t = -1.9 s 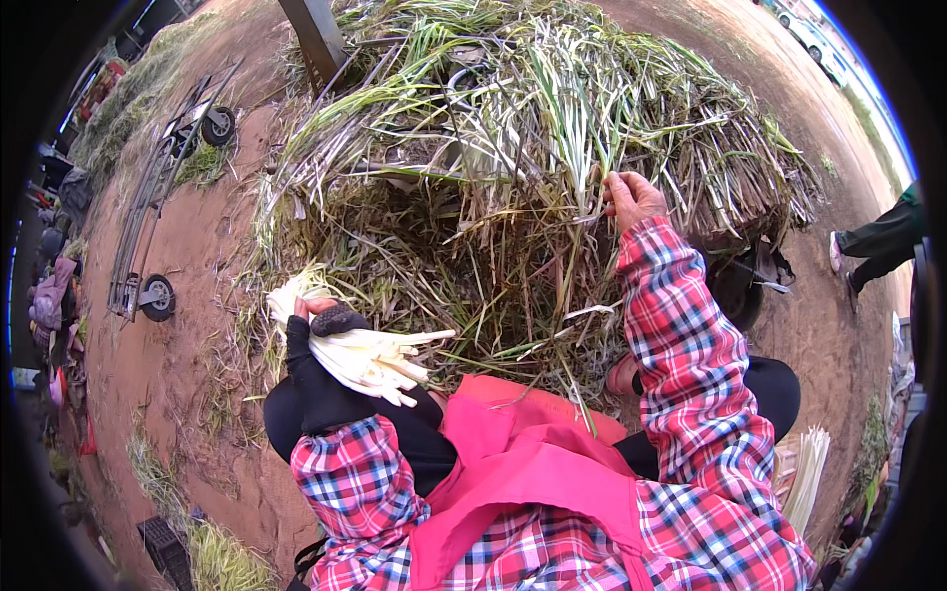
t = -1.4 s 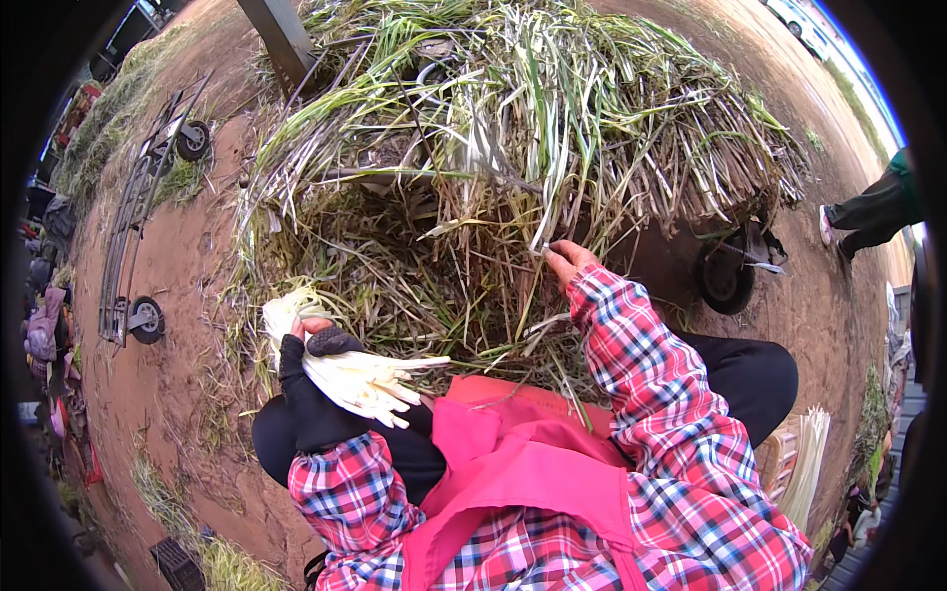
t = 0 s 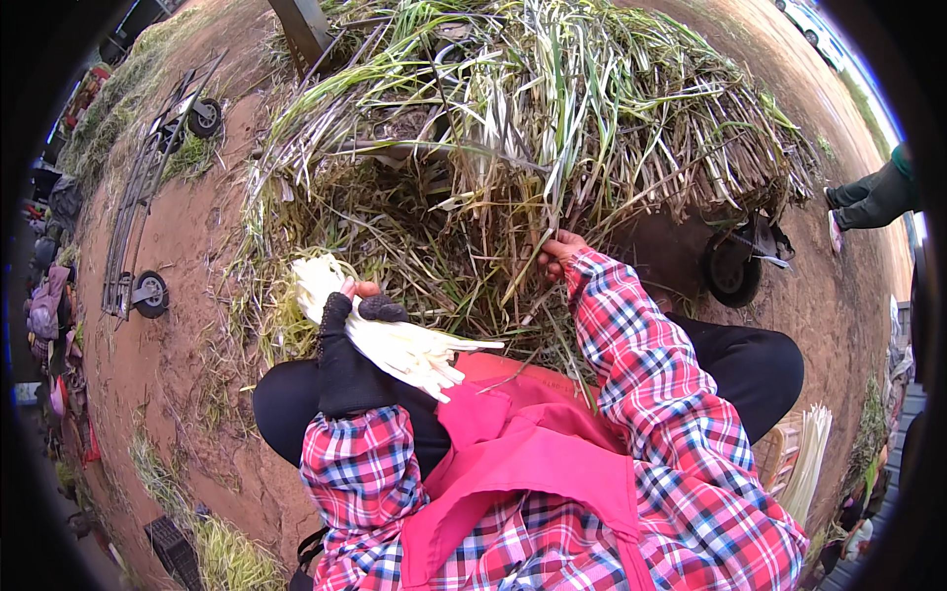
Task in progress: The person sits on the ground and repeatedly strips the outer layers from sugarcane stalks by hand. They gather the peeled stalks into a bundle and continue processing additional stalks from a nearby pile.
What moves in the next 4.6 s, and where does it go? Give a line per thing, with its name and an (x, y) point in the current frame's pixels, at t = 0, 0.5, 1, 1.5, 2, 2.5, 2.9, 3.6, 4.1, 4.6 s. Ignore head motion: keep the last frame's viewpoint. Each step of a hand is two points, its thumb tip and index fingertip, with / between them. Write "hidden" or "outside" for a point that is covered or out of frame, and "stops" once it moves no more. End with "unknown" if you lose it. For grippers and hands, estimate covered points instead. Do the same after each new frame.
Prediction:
bundle of peeled pale stalks: (370, 331) (371, 333) (400, 288) (414, 284) (385, 284) (372, 290) (324, 310) (402, 295) (307, 334) (342, 331)
leafy green and white stalk: (559, 177) (570, 217) (489, 282) (482, 258) (449, 281) (433, 282) (368, 288) (443, 309) hidden hidden
leafy green and white stalk: hidden hidden hidden hidden hidden hidden (557, 185) (557, 185) (555, 186) (660, 178)
left hand: (338, 283)/(362, 290) (355, 293)/(361, 288) (462, 311)/(450, 297) (475, 303)/(458, 289) (439, 284)/(417, 275) (423, 286)/(408, 276) (355, 288)/(348, 282) (432, 305)/(429, 284) (253, 305)/(281, 267) (335, 305)/(342, 284)
right hand: (542, 240)/(540, 239) (574, 278)/(567, 290) (503, 333)/(514, 339) (488, 280)/(492, 286) (596, 291)/(599, 279) (557, 321)/(563, 320) (655, 276)/(656, 250) (468, 344)/(479, 350) (542, 235)/(543, 237) (649, 222)/(653, 222)

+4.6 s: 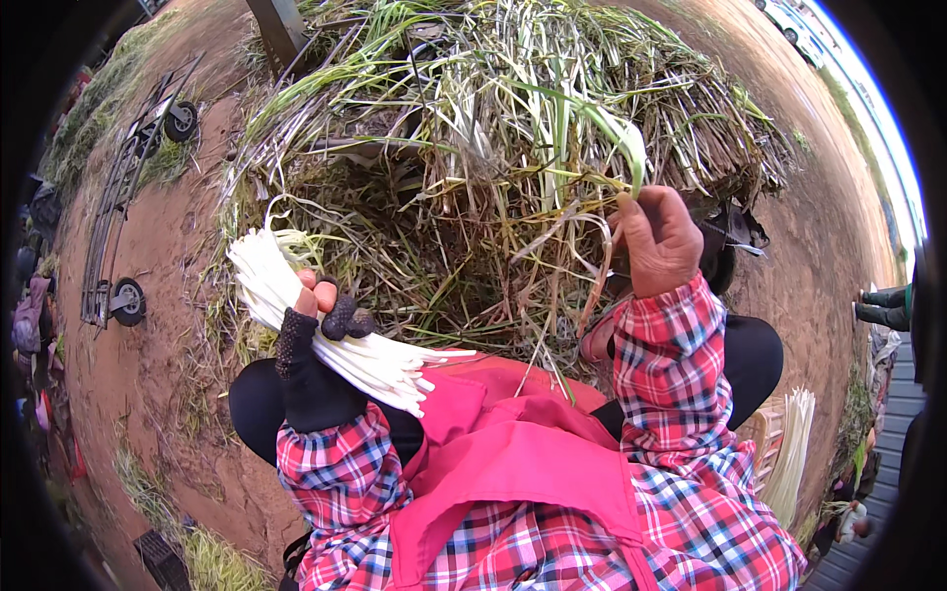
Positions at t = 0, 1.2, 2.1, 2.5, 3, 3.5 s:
bundle of peeled pale stalks: (314, 322) (403, 278) (417, 242) (411, 232) (411, 222) (381, 230)
leafy green and white stalk: (629, 163) (462, 272) (475, 241) (485, 242) (556, 182) (416, 205)
left hand: (307, 296)/(314, 274) (454, 303)/(442, 284) (470, 280)/(464, 268) (472, 279)/(467, 261) (471, 264)/(463, 242) (452, 267)/(439, 239)
right hand: (619, 206)/(623, 207) (472, 285)/(471, 287) (484, 268)/(485, 274) (491, 254)/(495, 262) (566, 183)/(568, 188) (489, 304)/(465, 268)

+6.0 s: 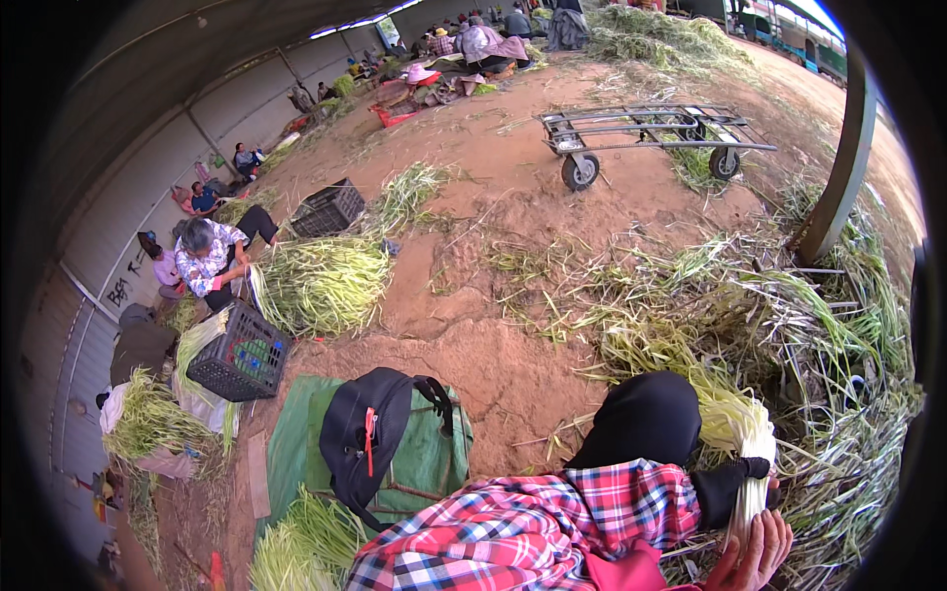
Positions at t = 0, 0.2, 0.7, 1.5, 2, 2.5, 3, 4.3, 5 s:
bundle of peeled pale stalks: (755, 451) (752, 454) (739, 453) (733, 478) (734, 338) (736, 397) (738, 433) (755, 467) hidden
leafy green and white stalk: hidden hidden hidden hidden (802, 523) (773, 521) (763, 522) (753, 500) (760, 548)
left hand: (767, 466)/(772, 477) (763, 469)/(766, 479) (752, 442)/(765, 438) (744, 479)/(757, 470) (724, 331)/(762, 308) (746, 364)/(759, 357) (755, 411)/(768, 401) (751, 509)/(757, 486) unknown
right hand: (748, 536)/(768, 514) (745, 526)/(754, 510) (748, 551)/(748, 538) (709, 552)/(697, 559) (760, 546)/(766, 547) (733, 524)/(733, 524) (729, 538)/(731, 535) (723, 551)/(720, 556) (805, 572)/(799, 570)

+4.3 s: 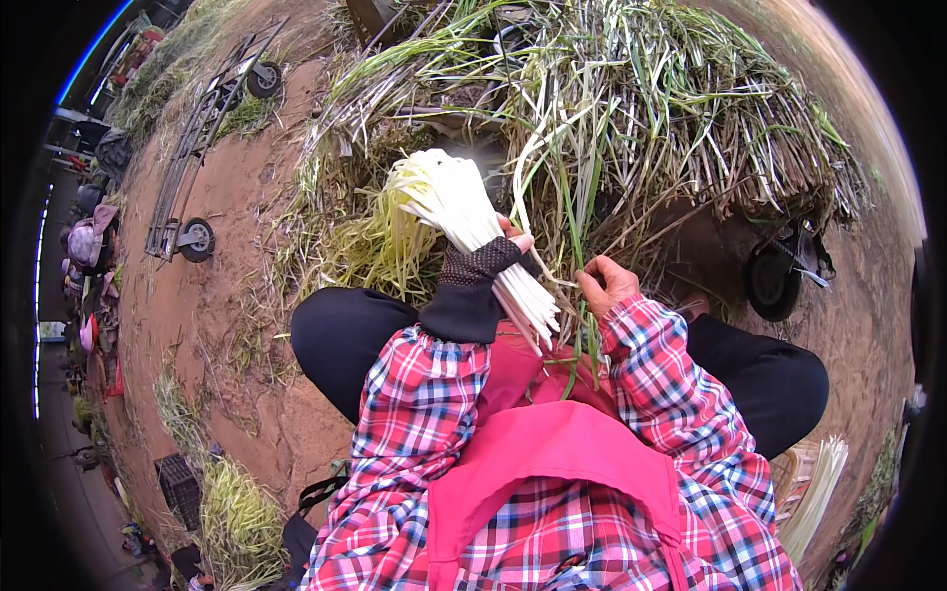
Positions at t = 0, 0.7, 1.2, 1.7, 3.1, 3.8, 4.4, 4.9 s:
bundle of peeled pale stalks: (471, 225) hidden hidden hidden (436, 200) (289, 266) (230, 306) (358, 272)
leafy green and white stalk: (525, 229) (608, 225) (551, 173) (557, 173) (520, 207) (382, 144) (353, 218) hidden
leafy green and white stalk: hidden hidden hidden hidden hidden hidden (598, 162) (534, 188)
right hand: (582, 274)/(588, 278) (680, 178)/(673, 185) (563, 204)/(573, 216) (558, 196)/(566, 206) (592, 272)/(586, 284) (609, 247)/(605, 245) (614, 215)/(616, 207) (556, 236)/(563, 229)

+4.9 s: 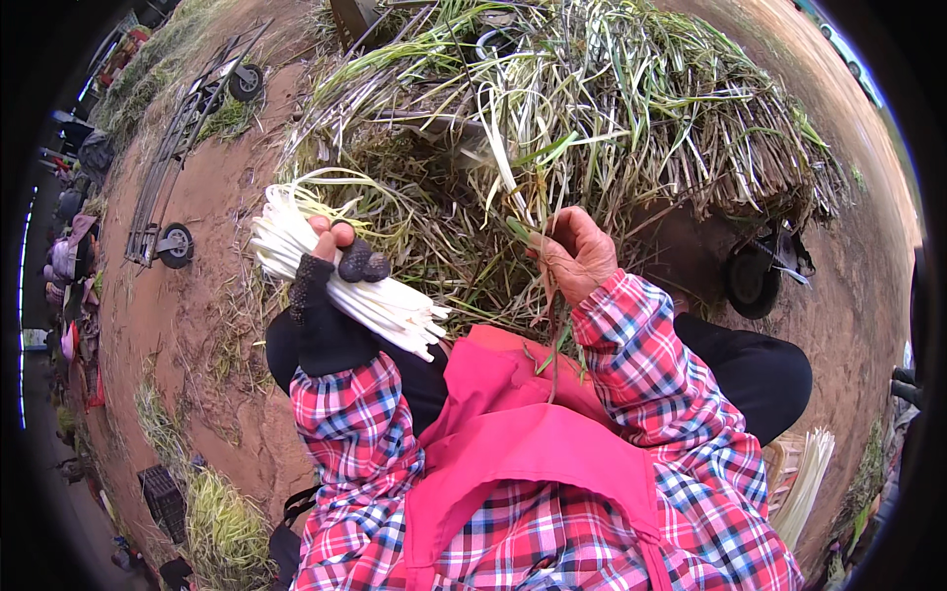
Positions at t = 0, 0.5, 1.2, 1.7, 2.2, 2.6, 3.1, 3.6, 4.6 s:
bundle of peeled pale stalks: (337, 278) (382, 220) (356, 224) (341, 232) (345, 240) (345, 245) (384, 276) (407, 278) (428, 244)
leafy green and white stalk: (513, 192) (434, 230) (414, 234) (424, 237) (407, 246) (550, 188) (433, 287) (439, 265) hidden
left hand: (323, 244)/(321, 227) (422, 221)/(412, 209) (391, 221)/(379, 209) (378, 223)/(366, 212) (378, 230)/(369, 215) (397, 239)/(390, 229) (405, 271)/(404, 257) (441, 287)/(441, 266) (450, 237)/(459, 228)
right hand: (535, 240)/(542, 233) (483, 273)/(485, 268) (544, 244)/(532, 224) (595, 276)/(588, 265) (495, 305)/(486, 290) (548, 248)/(541, 266) (578, 300)/(575, 297) (498, 334)/(501, 337) (556, 279)/(557, 273)

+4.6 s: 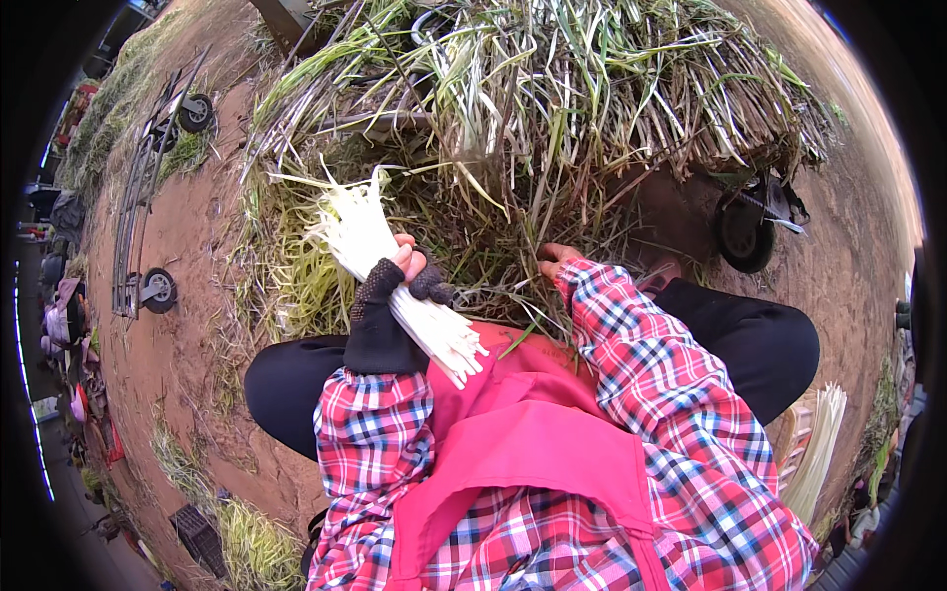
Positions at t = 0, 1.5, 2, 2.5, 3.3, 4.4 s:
bundle of peeled pale stalks: (382, 266) (436, 247) (409, 237) (404, 240) (368, 253) (409, 266)
leafy green and white stalk: (542, 199) (482, 218) (459, 227) (462, 221) (614, 144) (440, 266)
left hand: (403, 254)/(411, 241) (483, 266)/(475, 259) (458, 245)/(444, 232) (460, 250)/(441, 230) (434, 262)/(423, 239) (447, 274)/(438, 256)
right hand: (536, 261)/(537, 253) (492, 245)/(489, 247) (525, 256)/(531, 263) (502, 217)/(501, 223) (605, 152)/(607, 164) (625, 236)/(632, 228)

